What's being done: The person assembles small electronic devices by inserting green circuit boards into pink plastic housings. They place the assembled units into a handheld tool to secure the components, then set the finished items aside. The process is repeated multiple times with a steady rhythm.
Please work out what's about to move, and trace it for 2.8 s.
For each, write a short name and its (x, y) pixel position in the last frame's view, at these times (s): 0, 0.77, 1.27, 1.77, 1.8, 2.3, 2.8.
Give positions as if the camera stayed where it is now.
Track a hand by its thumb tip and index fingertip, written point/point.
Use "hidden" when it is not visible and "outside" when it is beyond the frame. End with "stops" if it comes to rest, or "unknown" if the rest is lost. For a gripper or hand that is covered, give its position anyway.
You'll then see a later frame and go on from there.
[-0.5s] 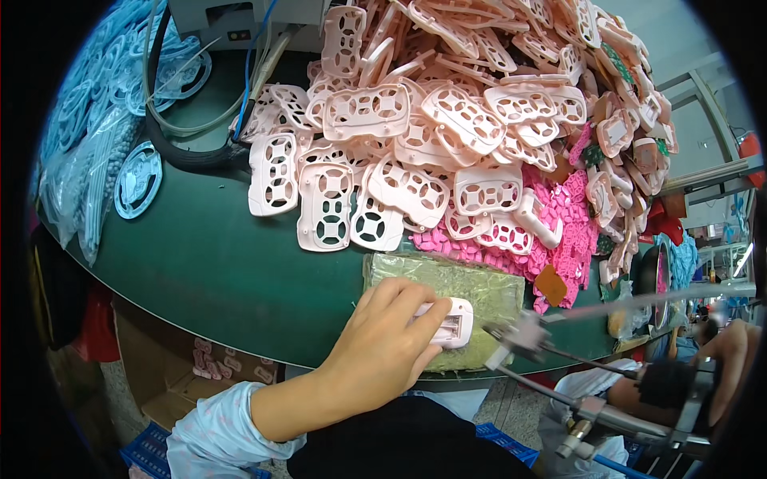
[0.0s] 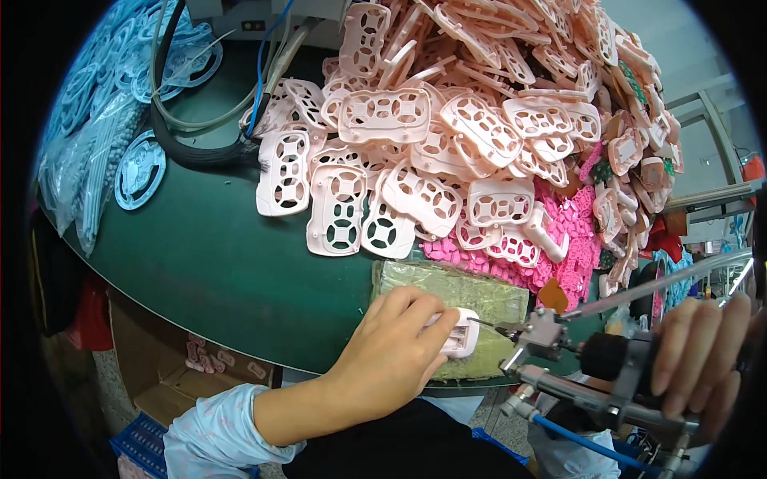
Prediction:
small pale pink plastic device housing: (449, 333) (438, 325) (438, 321) (441, 322) (441, 321) (445, 318) hidden
handheld auto-feed power screwdriver: (609, 360) (580, 367) (555, 372) (558, 463) (553, 465) outside (697, 306)
left hand: (440, 361)/(459, 319) (461, 388)/(466, 348) (466, 391)/(472, 355) (478, 382)/(489, 330) (478, 382)/(491, 331) (474, 380)/(498, 343) (287, 437)/(296, 415)

